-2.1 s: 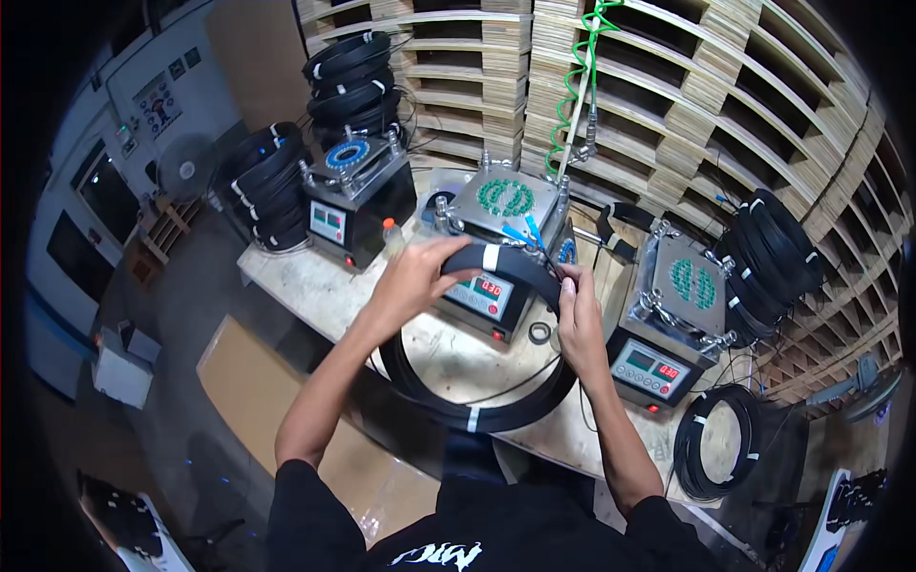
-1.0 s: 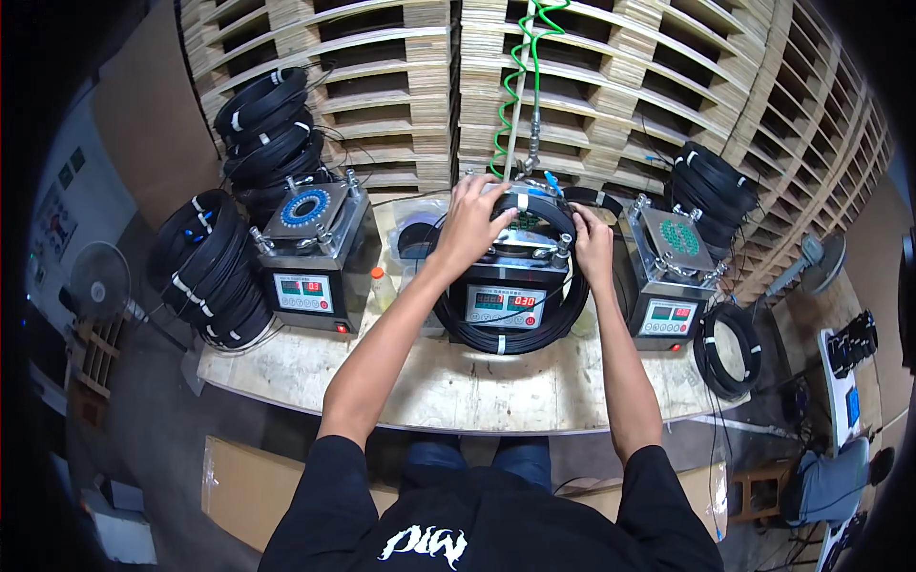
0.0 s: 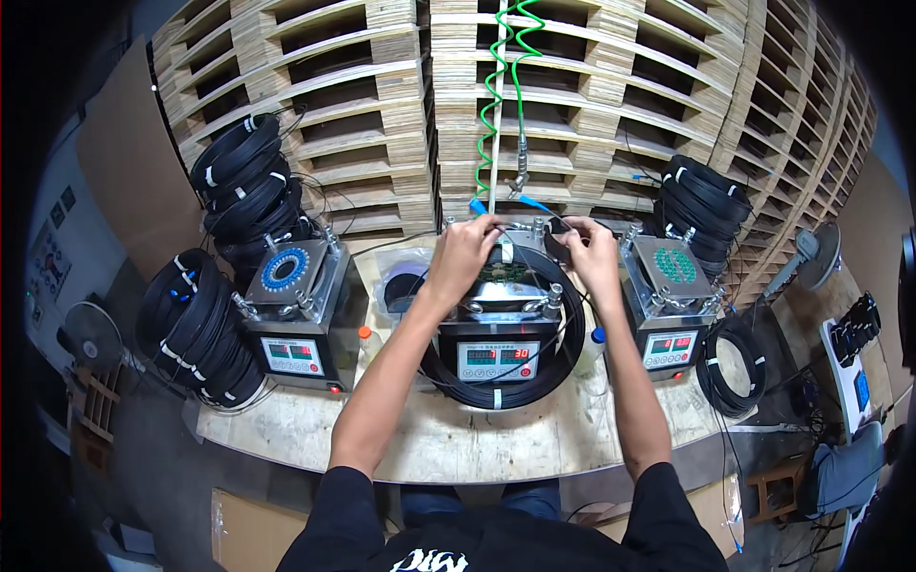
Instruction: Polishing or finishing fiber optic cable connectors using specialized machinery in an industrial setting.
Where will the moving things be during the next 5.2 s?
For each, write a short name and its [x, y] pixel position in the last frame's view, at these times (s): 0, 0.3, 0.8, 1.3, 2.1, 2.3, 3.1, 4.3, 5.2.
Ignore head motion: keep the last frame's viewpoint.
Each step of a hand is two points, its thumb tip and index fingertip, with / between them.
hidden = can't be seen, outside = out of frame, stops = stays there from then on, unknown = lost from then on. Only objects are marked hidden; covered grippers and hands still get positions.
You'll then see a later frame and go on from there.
left hand: [496, 233]/[496, 222] [472, 214]/[473, 204] [483, 227]/[487, 223] [486, 236]/[491, 236] [484, 238]/[488, 232] [485, 239]/[489, 233] [483, 233]/[485, 229] [488, 244]/[486, 236] [487, 244]/[489, 236]
right hand: [571, 232]/[565, 223] [555, 225]/[547, 211] [523, 241]/[519, 232] [519, 238]/[522, 237] [516, 250]/[516, 243] [508, 251]/[504, 238] [490, 243]/[495, 233] [515, 235]/[508, 235] [526, 207]/[517, 204]

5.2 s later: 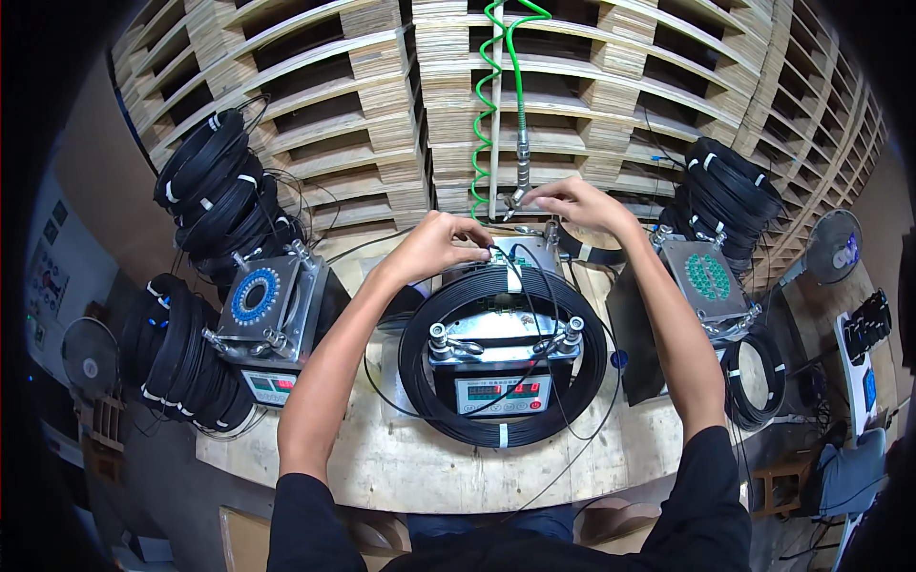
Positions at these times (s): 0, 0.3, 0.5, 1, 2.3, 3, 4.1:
metal clamp lever: hidden [456, 231] [456, 230] [454, 231] [457, 229] [432, 230] [425, 228]
left hand: [487, 256]/[490, 244] [453, 232]/[466, 223] [442, 208]/[458, 212] [429, 212]/[465, 224] [436, 206]/[470, 222] [426, 216]/[433, 213] [411, 218]/[420, 217]
right hand: [534, 205]/[523, 200] [514, 195]/[523, 218] [538, 206]/[538, 223] [560, 217]/[548, 219] [559, 209]/[551, 221] stops

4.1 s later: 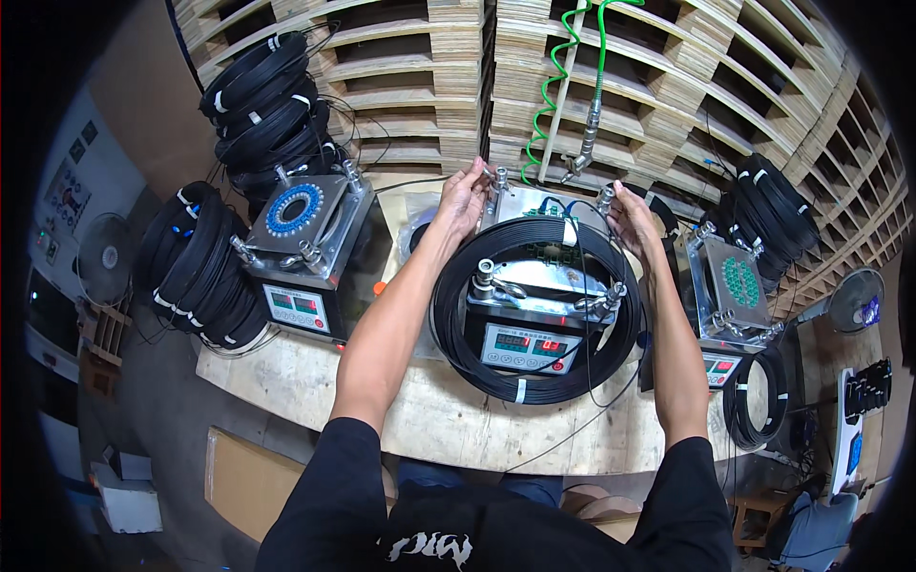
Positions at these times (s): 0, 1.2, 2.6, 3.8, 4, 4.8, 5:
metal clamp lever: [507, 286] [475, 275] stops
metal clamp lever: [595, 303] [611, 305] [619, 310] [629, 307] [626, 306] stops
left hand: [475, 159]/[484, 160] [480, 284]/[478, 289] [462, 282]/[454, 282] [464, 279]/[458, 279] [468, 279]/[459, 281] [474, 280]/[455, 292] [472, 279]/[453, 291]
right hand: [617, 182]/[611, 192] [607, 318]/[614, 292] [615, 326]/[623, 322] [633, 314]/[643, 313] [635, 312]/[641, 316] [636, 311]/[633, 331] [639, 308]/[639, 329]

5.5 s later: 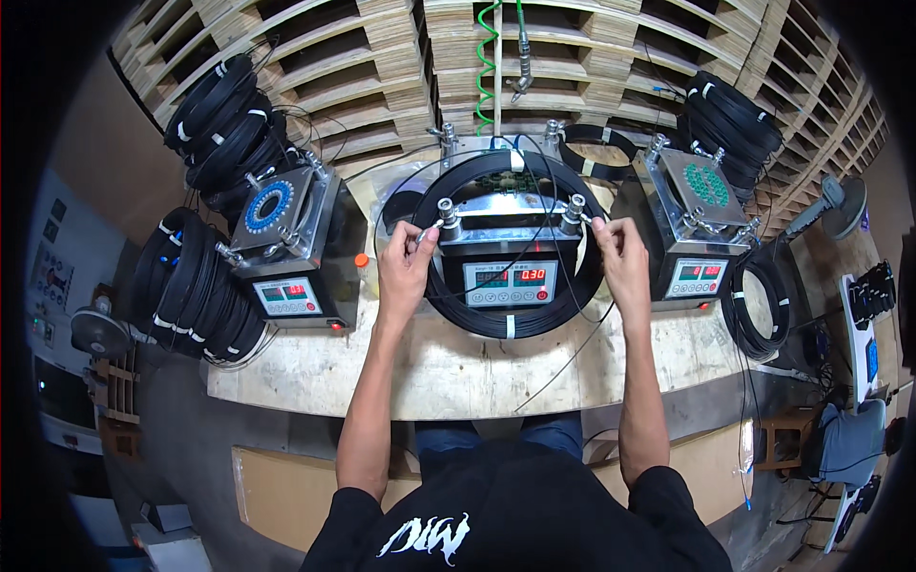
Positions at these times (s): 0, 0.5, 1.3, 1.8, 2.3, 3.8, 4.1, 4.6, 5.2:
left hand: [436, 230]/[422, 246] [434, 231]/[422, 245] [430, 232]/[423, 244] [431, 232]/[423, 245] [429, 233]/[422, 246] [447, 126]/[441, 143] [443, 129]/[440, 143] [425, 129]/[416, 130] [432, 124]/[436, 131]
right hand: [599, 221]/[606, 235] [557, 350]/[557, 329] [527, 349]/[529, 296] [527, 348]/[535, 295] [552, 356]/[542, 315] [535, 122]/[540, 125] [542, 122]/[548, 125] [560, 125]/[563, 124] [550, 118]/[554, 132]

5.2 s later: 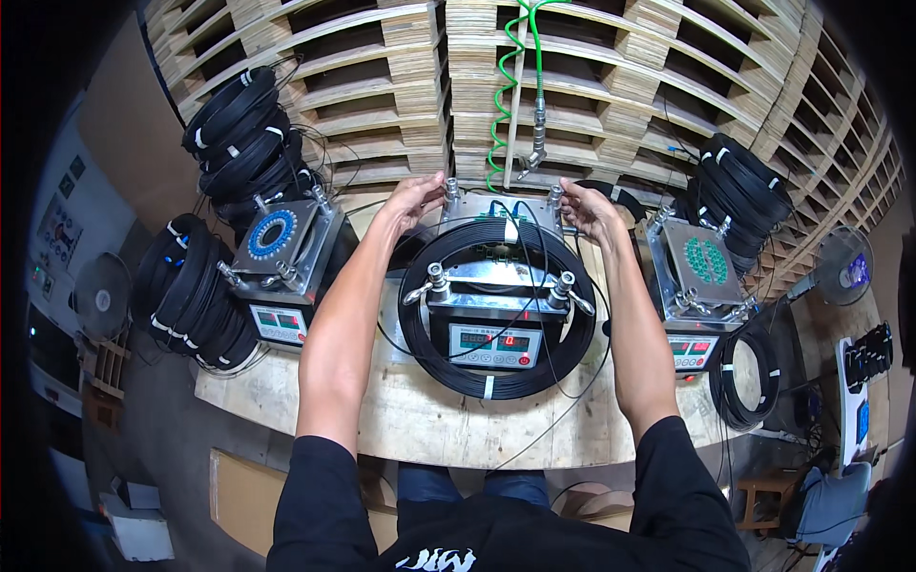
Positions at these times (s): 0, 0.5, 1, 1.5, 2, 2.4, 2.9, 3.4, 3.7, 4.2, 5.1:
left hand: [439, 173]/[442, 181] [410, 252]/[409, 253] [415, 298]/[417, 286] [422, 357]/[429, 347] [359, 323]/[366, 325] [437, 163]/[433, 174] [448, 178]/[443, 193] [454, 181]/[455, 199] [451, 179]/[445, 193] [449, 181]/[457, 205] [416, 175]/[419, 187]
right hand: [557, 178]/[559, 193] [600, 250]/[600, 250] [582, 297]/[584, 296] [540, 372]/[548, 362] [597, 357]/[591, 360] [575, 172]/[572, 181] [555, 180]/[559, 181] [559, 183]/[567, 187] [563, 184]/[565, 181] [559, 184]/[565, 184] [567, 179]/[565, 178]

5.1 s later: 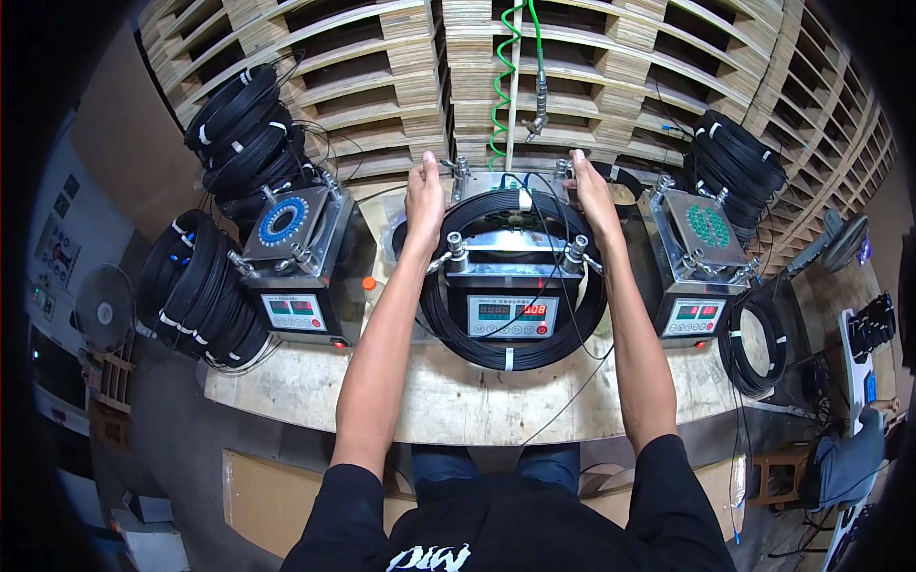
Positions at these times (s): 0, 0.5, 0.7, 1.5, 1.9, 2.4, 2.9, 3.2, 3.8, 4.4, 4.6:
left hand: [431, 153]/[432, 167] [445, 152]/[446, 164] [441, 154]/[437, 167] [438, 156]/[440, 168] [445, 157]/[445, 169] [447, 159]/[446, 169] [455, 163]/[451, 175] [458, 164]/[456, 174] [461, 174]/[459, 176] [456, 179]/[456, 172] [452, 180]/[453, 174]
right hand: [577, 152]/[572, 154] [573, 156]/[580, 157] [565, 159]/[568, 155] [584, 162]/[575, 164] [595, 167]/[587, 166] [590, 166]/[580, 171] [570, 169]/[565, 171] [573, 170]/[569, 172] [568, 173]/[564, 175] stops

